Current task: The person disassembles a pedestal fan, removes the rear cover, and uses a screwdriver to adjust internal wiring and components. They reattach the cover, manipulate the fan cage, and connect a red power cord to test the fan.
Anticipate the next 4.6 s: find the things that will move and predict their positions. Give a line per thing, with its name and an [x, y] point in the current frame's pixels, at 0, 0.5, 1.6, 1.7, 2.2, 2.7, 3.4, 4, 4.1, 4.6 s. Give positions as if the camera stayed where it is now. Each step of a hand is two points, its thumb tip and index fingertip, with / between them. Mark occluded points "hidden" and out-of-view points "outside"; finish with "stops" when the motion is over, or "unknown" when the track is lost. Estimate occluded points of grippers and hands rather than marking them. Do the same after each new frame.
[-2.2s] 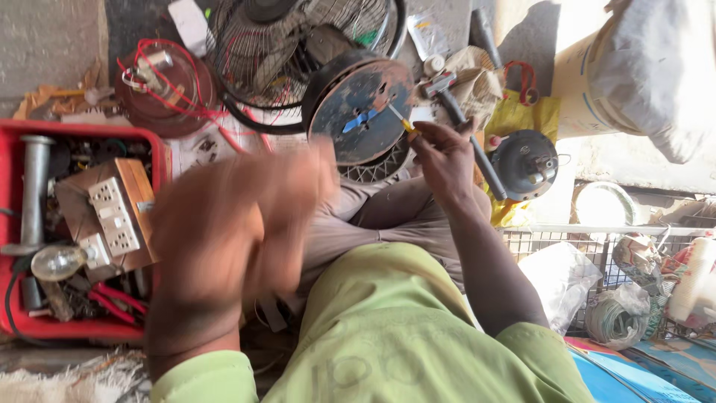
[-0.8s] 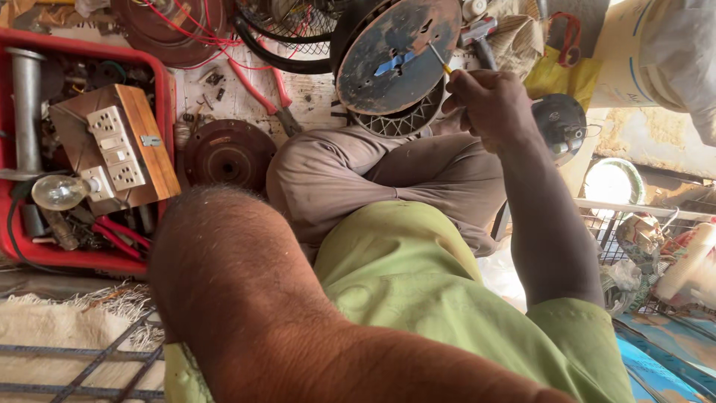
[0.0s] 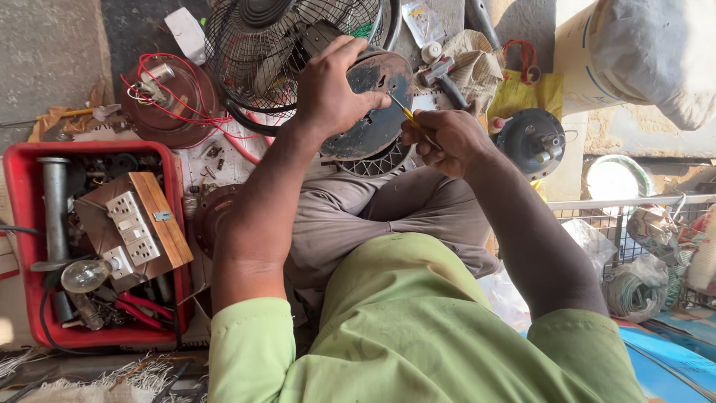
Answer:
yellow-handled screwdriver: [409, 116] [413, 100] [419, 111] [416, 114] [415, 108] [413, 106] [414, 107] [421, 112] [415, 111] [424, 164]
round metal cover plate with blue tape: [369, 112] [373, 102] [371, 108] [371, 111] [371, 110] [372, 111] [374, 111] [373, 115] [373, 115] [370, 172]
left hand: [381, 97]/[354, 37] [372, 84]/[365, 50] [343, 158]/[328, 159] [344, 159]/[330, 160] [343, 158]/[326, 157] [342, 161]/[334, 155] [343, 161]/[339, 149] [348, 155]/[343, 141] [347, 155]/[343, 141] [330, 199]/[328, 186]
right hand: [421, 113]/[408, 127] [412, 104]/[426, 113] [409, 113]/[429, 102] [429, 106]/[423, 117] [426, 113]/[428, 116] [423, 110]/[428, 102] [426, 110]/[429, 104] [420, 117]/[428, 100] [424, 115]/[431, 107] [441, 165]/[439, 160]

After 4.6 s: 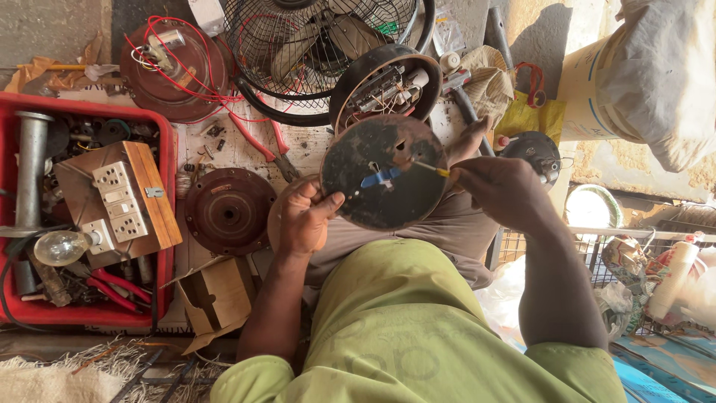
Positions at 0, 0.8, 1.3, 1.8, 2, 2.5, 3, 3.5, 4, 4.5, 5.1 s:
yellow-handled screwdriver: [441, 171] [416, 186] [418, 186] [390, 196] [383, 187] [450, 148] [471, 115] [444, 125] [445, 124] [448, 133] [417, 134]
round metal cover plate with blue tape: [384, 172] [344, 202] [356, 195] [349, 199] [338, 201] [283, 196] [237, 164] [220, 155] [187, 167] [208, 164] [214, 165]
bunch of fan wires: [380, 98] [380, 98] [380, 98] [380, 98] [380, 98] [380, 98] [380, 98] [380, 98] [380, 98] [380, 98] [369, 114]
left hand: [339, 196]/[339, 182] [301, 228]/[300, 212] [312, 223]/[311, 204] [305, 227]/[305, 208] [291, 230]/[292, 208] [235, 237]/[225, 213] [217, 213]/[202, 195] [217, 209]/[191, 192] [176, 203]/[171, 195] [200, 190]/[196, 185] [204, 207]/[195, 204]
right hand: [459, 175]/[456, 169] [423, 203]/[418, 177] [399, 196]/[399, 175] [380, 205]/[374, 187] [364, 205]/[364, 190] [425, 150]/[428, 150] [447, 109]/[450, 102] [415, 128]/[416, 120] [419, 133]/[419, 125] [422, 139]/[425, 127] [390, 132]/[391, 125]

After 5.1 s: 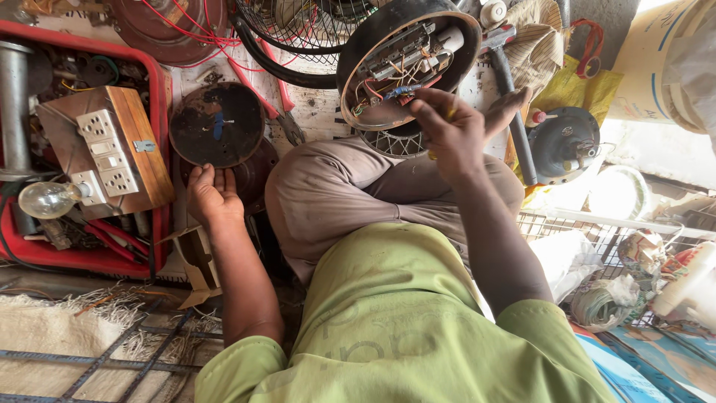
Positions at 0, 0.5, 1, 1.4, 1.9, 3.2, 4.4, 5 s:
yellow-handled screwdriver: [450, 113] [404, 117] [402, 154] [436, 169] [439, 150] [408, 129] [439, 117] [433, 140]
bunch of fan wires: [397, 87] [391, 88] [381, 113] [381, 125] [379, 96] [384, 114] [387, 108] [391, 127]
left hand: [207, 167]/[199, 163] [250, 160]/[238, 152] [360, 120]/[352, 108] [353, 131]/[347, 123] [359, 122]/[352, 104] [352, 137]/[354, 93] [364, 123]/[369, 108] [380, 135]/[374, 126]
right hand: [418, 109]/[420, 98] [390, 123]/[392, 94] [379, 166]/[388, 140] [389, 185]/[387, 175] [404, 150]/[399, 142] [383, 119]/[377, 125] [411, 102]/[414, 102] [396, 151]/[393, 141]

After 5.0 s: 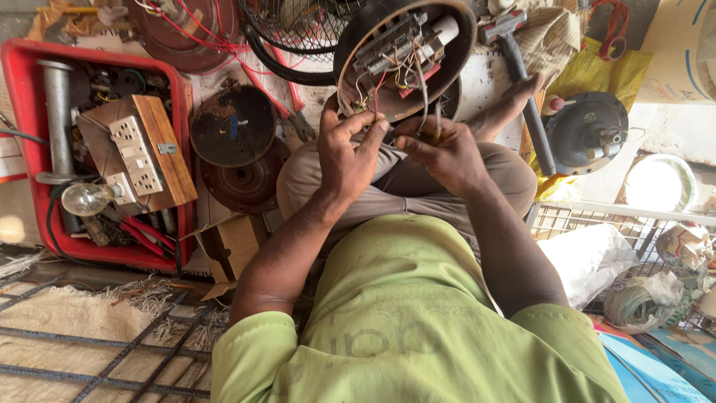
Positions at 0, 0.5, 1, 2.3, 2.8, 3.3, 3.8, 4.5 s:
yellow-handled screwdriver: [436, 130] [446, 113] [406, 112] [404, 117] [415, 116] [435, 126] [440, 145] [436, 150]
bunch of fan wires: [392, 118] [389, 111] [373, 78] [380, 87] [384, 89] [388, 94] [387, 110] [386, 116]
left hand: [383, 126]/[377, 118] [386, 129]/[375, 113] [361, 99]/[361, 88] [363, 99]/[363, 91] [363, 100]/[363, 90] [366, 100]/[366, 93] [369, 101]/[369, 93] [359, 124]/[347, 108]
right hand: [399, 142]/[396, 132] [417, 105]/[405, 97] [400, 73]/[393, 73] [382, 116]/[380, 97] [394, 99]/[389, 102] [415, 114]/[409, 108] [415, 138]/[402, 128] [411, 143]/[399, 132]

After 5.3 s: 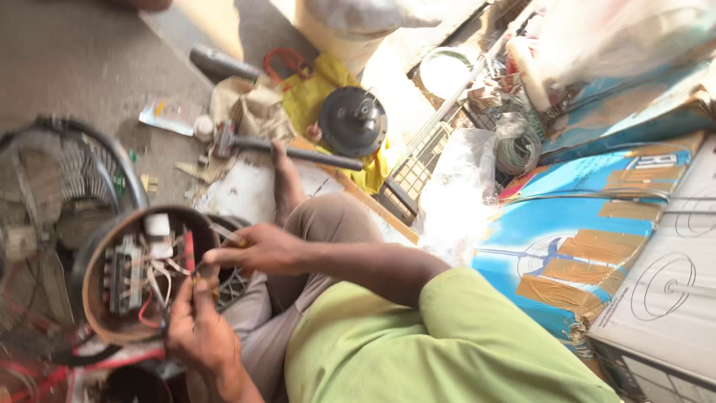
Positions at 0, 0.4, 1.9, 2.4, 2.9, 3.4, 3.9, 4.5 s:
yellow-handled screwdriver: [235, 238] [216, 238] [242, 227] [240, 222] [230, 220] [231, 226] [236, 232] [236, 234]
bunch of fan wires: [188, 274] [180, 262] [199, 261] [191, 258] [182, 261] [195, 262] stops
left hand: [201, 283]/[198, 273] [205, 273]/[200, 263] [205, 272]/[206, 261] [177, 283]/[181, 272] [167, 284]/[173, 276] [190, 275]/[195, 264] [197, 276]/[203, 266] [188, 279]/[195, 268]
right hand: [211, 257]/[222, 266] [198, 260]/[214, 268] [218, 254]/[217, 250] [212, 236]/[208, 233] [204, 235]/[199, 236] [207, 233]/[213, 249] [212, 251]/[218, 256] [208, 251]/[220, 256]

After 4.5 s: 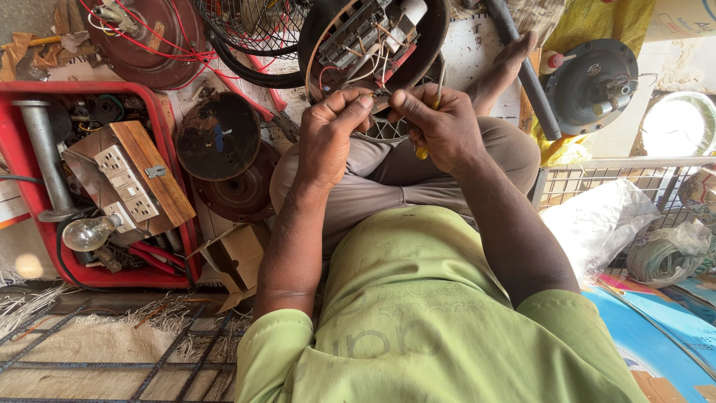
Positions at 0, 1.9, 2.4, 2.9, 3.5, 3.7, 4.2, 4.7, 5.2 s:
yellow-handled screwdriver: [434, 103] hidden [394, 42] [383, 44] [397, 34] [418, 37] [435, 63] [445, 74] [449, 71]
bunch of fan wires: [378, 93] [372, 94] [348, 65] [344, 59] [350, 60] [355, 60] [383, 67] [386, 60] [387, 57]
left hand: [365, 100]/[375, 95] [402, 148]/[391, 95] [331, 106]/[326, 85] [320, 80]/[313, 63] [324, 88]/[322, 71] [336, 99]/[334, 82] [375, 113]/[375, 96] [368, 101]/[369, 91] [366, 98]/[368, 86]
right hand: [401, 93]/[400, 107] [392, 72]/[408, 18] [384, 59]/[383, 41] [369, 56]/[379, 45] [376, 46]/[388, 41] [380, 53]/[392, 40] [407, 66]/[407, 72] [415, 75]/[427, 86] [419, 74]/[428, 81]

